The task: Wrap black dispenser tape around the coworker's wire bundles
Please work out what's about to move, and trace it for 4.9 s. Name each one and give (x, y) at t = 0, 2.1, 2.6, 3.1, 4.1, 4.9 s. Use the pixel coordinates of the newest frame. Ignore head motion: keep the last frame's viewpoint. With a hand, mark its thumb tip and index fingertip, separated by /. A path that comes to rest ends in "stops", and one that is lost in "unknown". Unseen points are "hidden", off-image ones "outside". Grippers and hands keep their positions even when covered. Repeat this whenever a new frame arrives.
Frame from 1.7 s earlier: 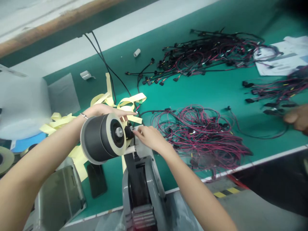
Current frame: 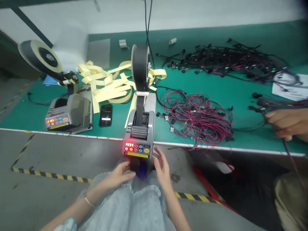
strip of black tape: (136, 168) (181, 160) (178, 103) (178, 44) hidden hidden
right hand: (156, 158)/(155, 148) (209, 172)/(202, 159) (174, 107)/(177, 101) (195, 33)/(180, 29) (215, 123)/(199, 103) unknown

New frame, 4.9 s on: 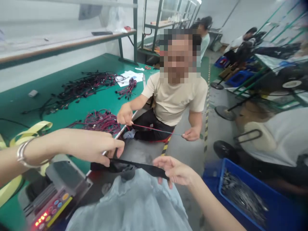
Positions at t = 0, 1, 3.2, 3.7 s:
strip of black tape: (130, 168) (149, 144) (161, 162) (151, 146)
left hand: (107, 162)/(116, 161) (142, 138)/(150, 134) (137, 155)/(136, 152) (145, 142)/(142, 144)
right hand: (164, 174)/(154, 162) (173, 145)/(170, 148) (192, 169)/(183, 170) (179, 159)/(174, 157)

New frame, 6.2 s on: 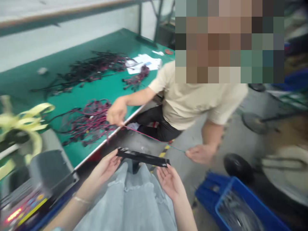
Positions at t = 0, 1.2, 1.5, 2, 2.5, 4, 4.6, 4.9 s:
strip of black tape: (143, 158) (159, 144) stops
left hand: (119, 151)/(120, 149) (136, 138)/(140, 134) (142, 135)/(141, 132) (144, 133)/(143, 131) (145, 131)/(144, 130) (144, 132)/(144, 133) (141, 135)/(141, 135) (141, 133)/(141, 134)

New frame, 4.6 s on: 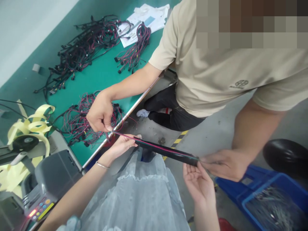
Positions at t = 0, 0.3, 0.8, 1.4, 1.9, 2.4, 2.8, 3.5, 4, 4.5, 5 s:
strip of black tape: (166, 152) (167, 151) (165, 150) (163, 148) (166, 148) (165, 149) (165, 150) (173, 153) (175, 152) stops
thin red, black and green wire bundle: (158, 147) (158, 147) (158, 147) (158, 147) (158, 147) (158, 147) (158, 147) (164, 146) (165, 146) (165, 145) (167, 147)
left hand: (137, 142)/(138, 139) (136, 140)/(137, 140) (135, 139)/(135, 138) (133, 139)/(134, 138) (140, 137)/(139, 136) (137, 135)/(137, 134) (132, 150)/(125, 137) (152, 144)/(158, 138) (152, 144)/(152, 142) (152, 145)/(148, 144) (166, 151)/(177, 138)
right hand: (195, 164)/(197, 159) (196, 165)/(199, 160) (194, 162)/(198, 159) (196, 163)/(198, 160) (202, 163)/(200, 159) (206, 165)/(205, 161) (204, 184)/(206, 175) (201, 163)/(197, 159) (203, 162)/(202, 162) (207, 162)/(209, 167) (191, 160)/(193, 154)

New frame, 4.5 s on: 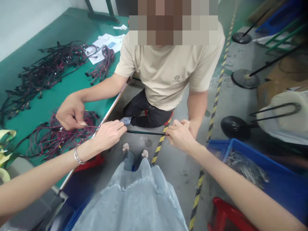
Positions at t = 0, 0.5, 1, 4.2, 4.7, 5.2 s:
strip of black tape: (144, 132) (145, 133) (139, 133) (129, 134) (134, 133) (140, 132)
thin red, black and green wire bundle: (137, 132) (139, 132) (135, 133) (126, 133) (130, 133) (134, 132)
left hand: (124, 131)/(121, 132) (136, 133)/(142, 120) (146, 134)/(148, 133) unknown
right hand: (168, 134)/(170, 137) (157, 136)/(158, 131) (160, 134)/(162, 137) (170, 135)/(171, 136) unknown

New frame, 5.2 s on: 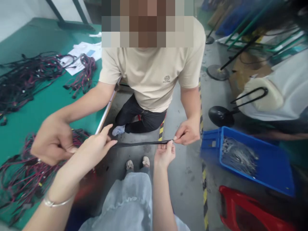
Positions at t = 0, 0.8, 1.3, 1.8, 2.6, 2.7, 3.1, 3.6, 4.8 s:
strip of black tape: (142, 143) (137, 146) (136, 159) (137, 155) (138, 157) (138, 157) (141, 158) (144, 156) (145, 139)
thin red, black and green wire bundle: (135, 144) (130, 145) (129, 159) (130, 155) (130, 157) (130, 157) (133, 158) (135, 157) (138, 139)
left hand: (110, 135)/(103, 127) (109, 146)/(115, 147) (103, 163)/(94, 163) (112, 165)/(108, 155) (118, 168)/(118, 167) (116, 168)/(118, 166) (115, 172)/(123, 165) (127, 168)/(125, 161) (131, 141)/(133, 130)
right hand: (171, 140)/(169, 146) (169, 140)/(169, 142) (172, 149)/(172, 154) (177, 152)/(179, 155) (176, 151)/(176, 154) (176, 150)/(174, 155) (168, 162)/(176, 155) (172, 152)/(169, 152) (164, 139)/(170, 136)

